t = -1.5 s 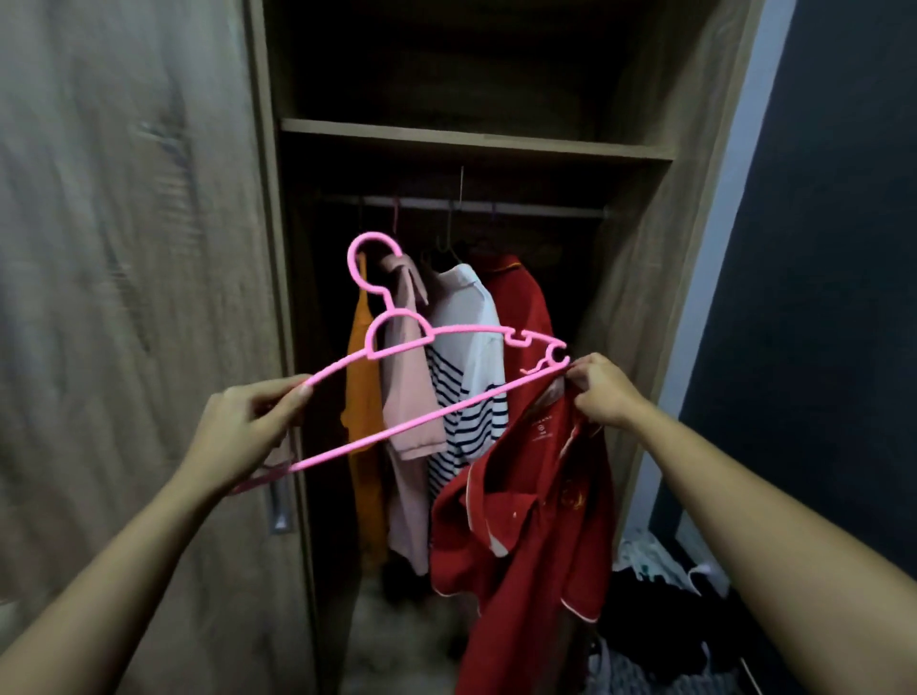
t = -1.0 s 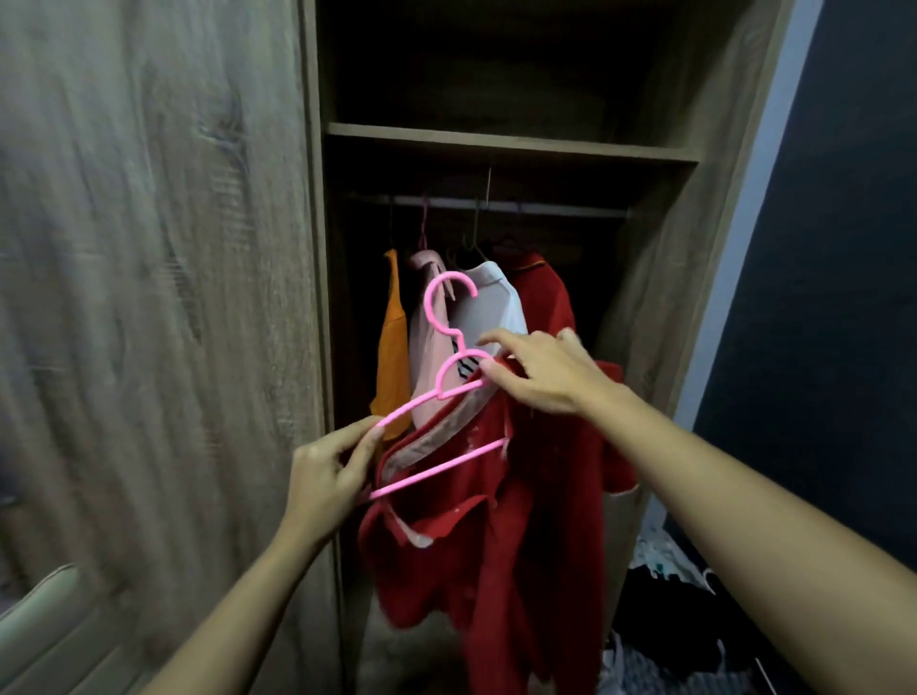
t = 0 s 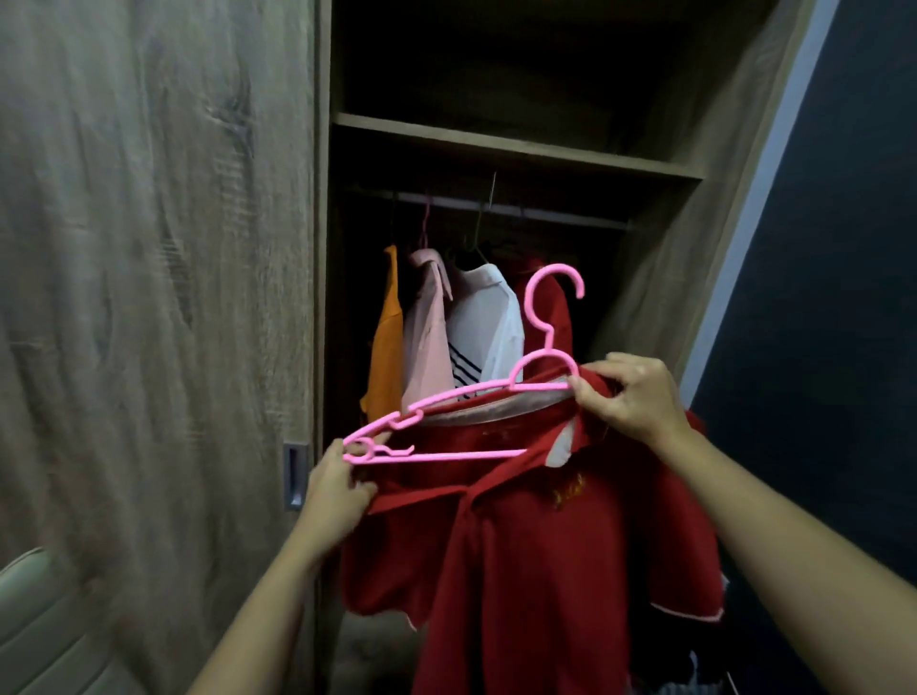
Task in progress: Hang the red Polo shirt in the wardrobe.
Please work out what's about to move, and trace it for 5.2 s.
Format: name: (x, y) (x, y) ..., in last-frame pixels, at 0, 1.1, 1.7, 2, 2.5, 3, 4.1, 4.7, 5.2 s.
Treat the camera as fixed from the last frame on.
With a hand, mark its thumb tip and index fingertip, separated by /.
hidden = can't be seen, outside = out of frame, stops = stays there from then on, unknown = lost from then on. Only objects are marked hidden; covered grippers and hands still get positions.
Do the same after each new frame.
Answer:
pink plastic hanger: (545, 393) (512, 367) (453, 322) (431, 309) (406, 300) (532, 326) (610, 299) (571, 250) (561, 266)
red polo shirt with white trim: (530, 552) (469, 525) (426, 508) (422, 506) (400, 497) (483, 497) (620, 401) (599, 362) (586, 377)
left hand: (371, 485)/(386, 442) (392, 369)/(384, 368) (342, 327)/(351, 313) (320, 316)/(344, 302) (309, 317)/(305, 308) (471, 351)/(457, 345) (559, 302)/(550, 288) (563, 300)/(557, 274) (558, 306)/(555, 275)
right hand: (569, 375)/(571, 373) (552, 349)/(557, 353) (612, 345)/(602, 378) (644, 339)/(617, 358) (636, 438)/(648, 397) (494, 300)/(493, 318) (624, 303)/(619, 287) (593, 250)/(586, 234) (581, 267)/(573, 260)

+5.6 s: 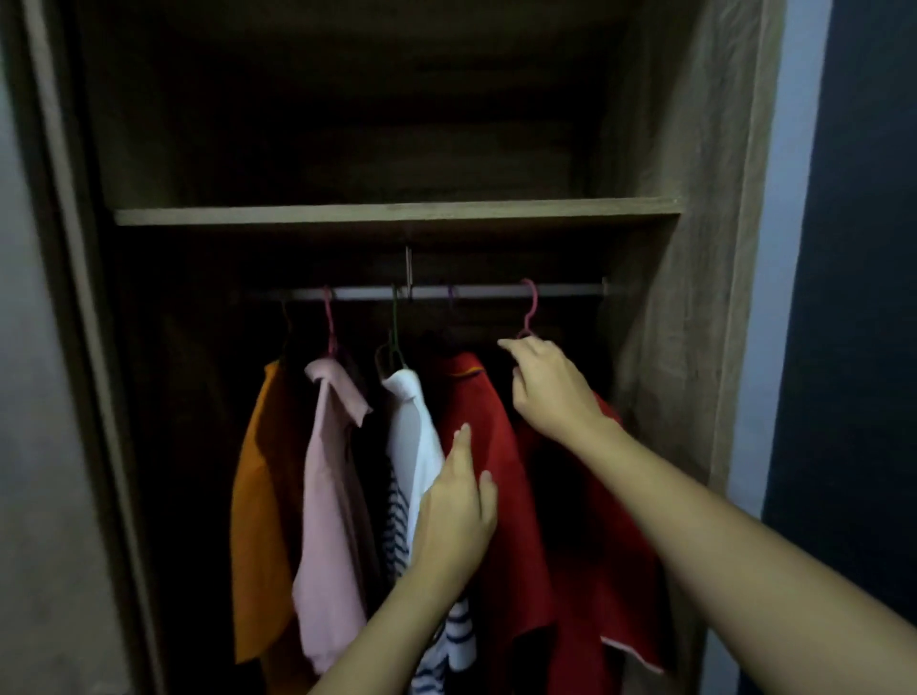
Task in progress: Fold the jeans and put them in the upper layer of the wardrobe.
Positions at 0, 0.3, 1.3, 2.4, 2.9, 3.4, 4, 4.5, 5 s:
blue jeans: hidden hidden outside outside outside outside (102, 625) (82, 661) outside
left hand: (489, 467)/(465, 418) outside unknown
right hand: (521, 373)/(503, 338) (334, 621)/(332, 573) outside outside (17, 621)/(50, 628) (228, 313)/(199, 334) (242, 304)/(216, 330) (47, 210)/outside (86, 400)/(187, 410)

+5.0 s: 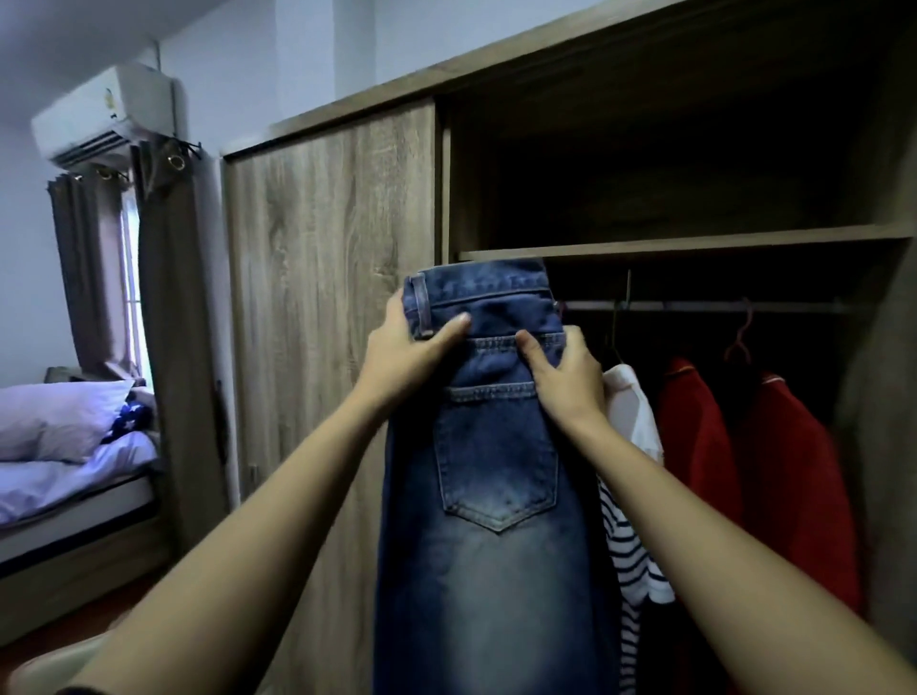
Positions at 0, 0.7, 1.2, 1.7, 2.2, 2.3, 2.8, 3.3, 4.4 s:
blue jeans: (494, 494) (477, 495) (494, 519) (513, 637) (503, 648) (507, 644) (497, 660) (476, 643) (381, 603)
left hand: (455, 312)/(435, 305) (424, 280)/(409, 273) (376, 303)/(429, 332) (404, 486)/(419, 517) (412, 488)/(422, 489) (413, 481)/(421, 482) (397, 502)/(409, 491) (395, 495)/(373, 489) (272, 450)/(258, 428)
right hand: (517, 333)/(536, 348) (556, 503)/(562, 485) (578, 433)/(566, 437) (596, 505)/(588, 502) (613, 485)/(609, 500) (617, 484)/(605, 492) (603, 508)/(584, 523) (551, 520)/(573, 480) (453, 571)/(463, 544)

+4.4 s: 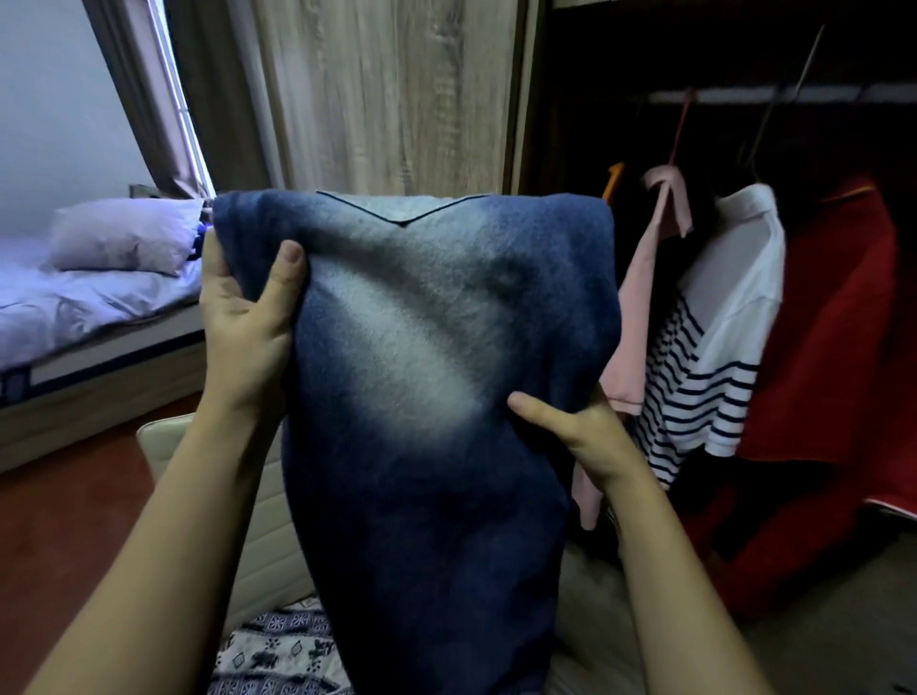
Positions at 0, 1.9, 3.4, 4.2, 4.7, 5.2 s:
blue jeans: (430, 423) (472, 523) (440, 501) (473, 467) (495, 444) (525, 510)
left hand: (298, 244)/(277, 213) (358, 512)/(354, 361) (336, 306)/(352, 308) unknown
right hand: (511, 402)/(525, 376) (616, 475)/(563, 421) (543, 409)/(546, 394) unknown

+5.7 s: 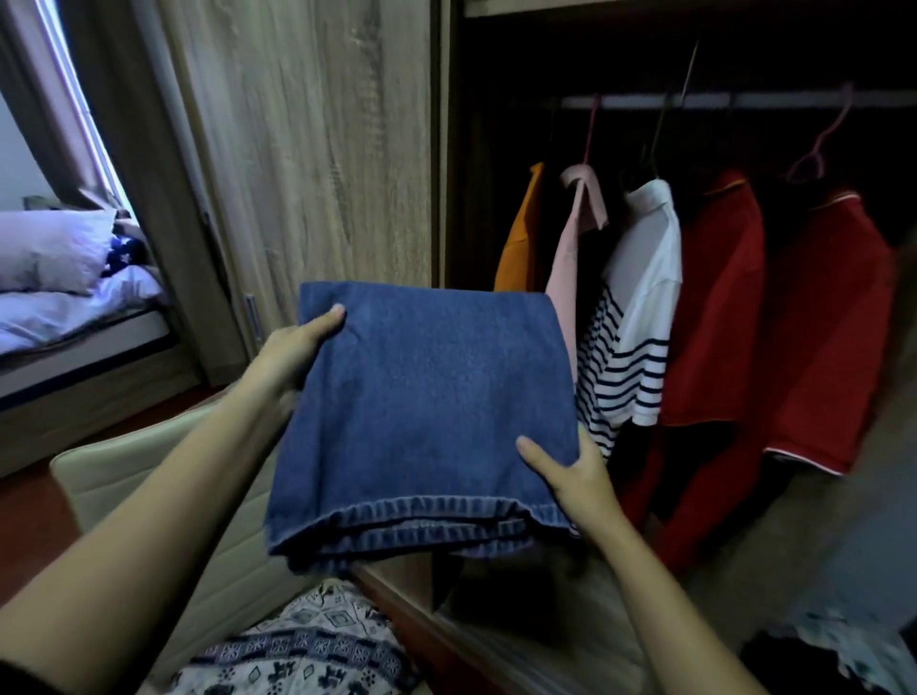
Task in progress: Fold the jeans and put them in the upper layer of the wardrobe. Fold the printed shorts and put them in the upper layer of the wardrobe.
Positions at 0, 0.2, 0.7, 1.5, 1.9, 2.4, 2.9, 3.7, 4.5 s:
blue jeans: (427, 416) (449, 348) (589, 224) outside outside outside outside outside hidden
left hand: (350, 294)/(355, 308) (382, 298)/(375, 293) (494, 205)/(454, 138) outside outside outside outside outside (403, 442)/(387, 429)
right hand: (519, 435)/(533, 408) (541, 391)/(557, 365) (663, 279)/(697, 246) outside outside outside outside outside (440, 412)/(440, 388)

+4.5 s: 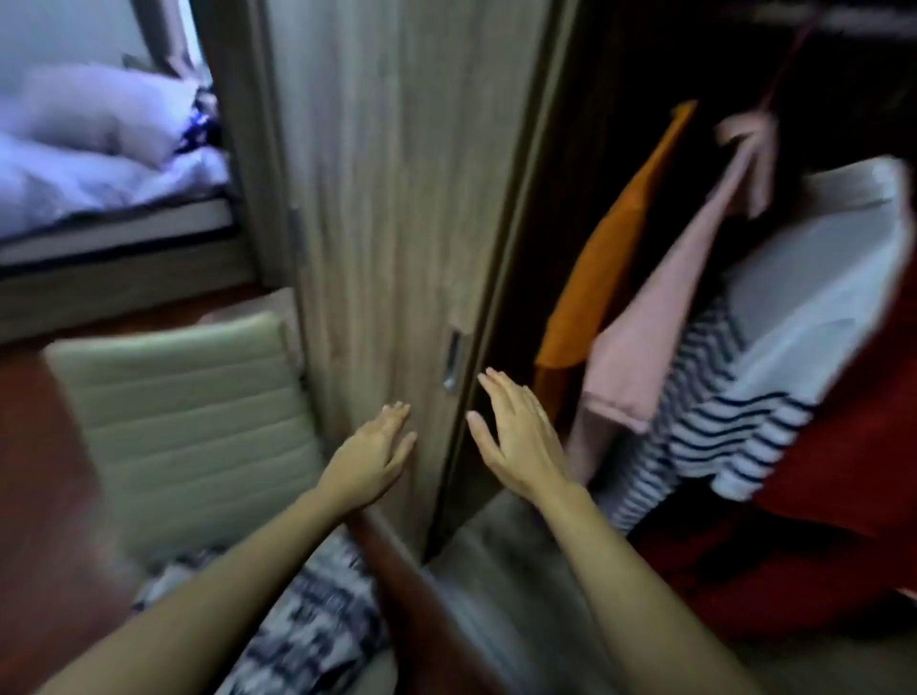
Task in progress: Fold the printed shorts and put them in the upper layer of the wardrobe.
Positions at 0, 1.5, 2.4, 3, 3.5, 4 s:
black and white printed shorts: (294, 623) (227, 613) outside outside outside outside
left hand: (419, 432)/(406, 405) outside/(157, 691) outside (83, 332)/(81, 318) (149, 364)/(194, 339) (137, 389)/(171, 317)
right hand: (472, 414)/(481, 377) (237, 679)/(220, 644) (239, 337)/(172, 342) (231, 374)/(202, 339) (235, 334)/(189, 325) (221, 343)/(198, 325)

